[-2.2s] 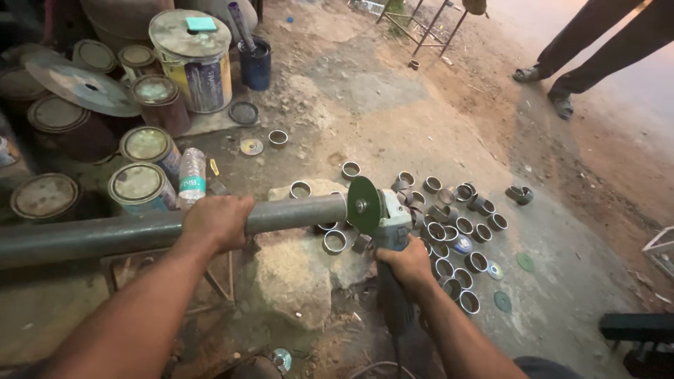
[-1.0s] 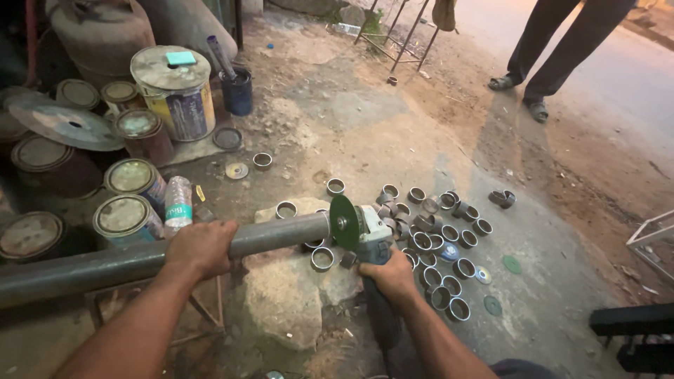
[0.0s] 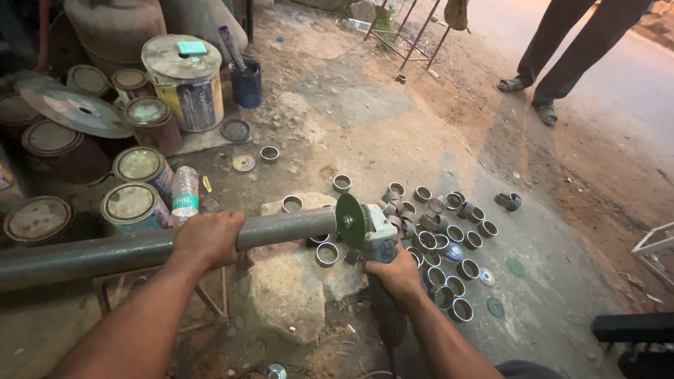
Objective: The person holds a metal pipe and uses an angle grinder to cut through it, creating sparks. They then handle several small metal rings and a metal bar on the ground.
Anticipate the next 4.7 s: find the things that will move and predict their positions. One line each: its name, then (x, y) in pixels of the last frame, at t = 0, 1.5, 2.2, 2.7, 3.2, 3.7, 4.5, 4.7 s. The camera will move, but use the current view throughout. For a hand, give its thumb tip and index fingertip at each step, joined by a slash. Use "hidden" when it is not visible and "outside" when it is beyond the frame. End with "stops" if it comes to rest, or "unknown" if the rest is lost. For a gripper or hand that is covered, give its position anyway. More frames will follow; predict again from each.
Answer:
angle grinder with green disc: (380, 248) (381, 250) (381, 250) (427, 194) (419, 227) (391, 243) (384, 245) (384, 245)
left hand: (227, 244)/(235, 228) (229, 244)/(235, 229) (229, 242)/(237, 227) (231, 251)/(232, 230) (241, 258)/(243, 220) (230, 246)/(240, 217) (230, 240)/(242, 219) (231, 241)/(242, 221)
right hand: (366, 267)/(373, 258) (367, 269)/(374, 259) (367, 268)/(373, 259) (409, 209)/(410, 203) (406, 238)/(407, 231) (379, 261)/(380, 255) (372, 262)/(374, 256) (372, 262)/(374, 256)

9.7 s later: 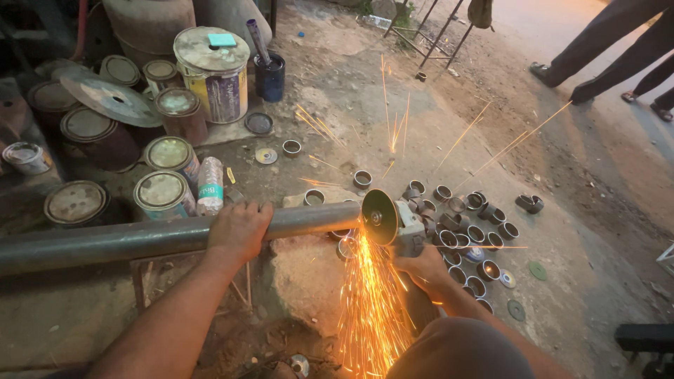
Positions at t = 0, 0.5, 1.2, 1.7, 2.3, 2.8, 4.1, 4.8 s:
angle grinder with green disc: (406, 245) (407, 246) (407, 248) (407, 246) (407, 246) (407, 246) (414, 232) (405, 239)
left hand: (257, 226)/(263, 213) (256, 228)/(264, 212) (256, 227)/(262, 213) (255, 227)/(263, 209) (256, 225)/(264, 210) (256, 226)/(263, 210) (256, 241)/(261, 220) (258, 227)/(266, 211)
right hand: (394, 263)/(397, 255) (394, 264)/(396, 255) (394, 266)/(398, 258) (395, 265)/(398, 258) (393, 265)/(399, 255) (393, 264)/(400, 256) (400, 249)/(401, 243) (393, 256)/(397, 249)

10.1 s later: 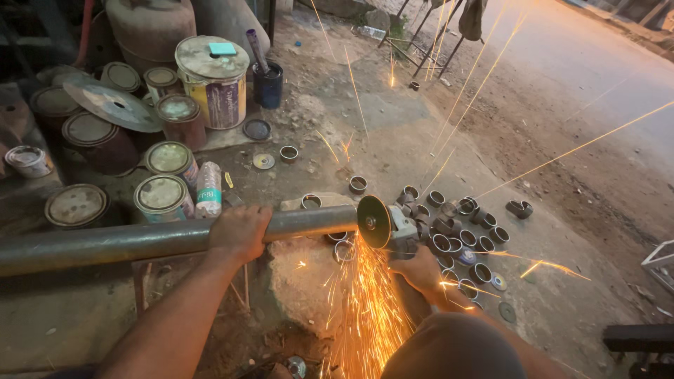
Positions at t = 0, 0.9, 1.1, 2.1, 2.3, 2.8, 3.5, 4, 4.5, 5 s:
angle grinder with green disc: (401, 247) (401, 248) (401, 248) (404, 243) (406, 234) (403, 237) stops
right hand: (390, 265)/(393, 258) (388, 266)/(391, 261) (390, 266)/(393, 259) (393, 259)/(394, 251) (394, 249)/(395, 243) (390, 252)/(390, 247) (387, 253)/(390, 247) (388, 255)/(389, 252) stops

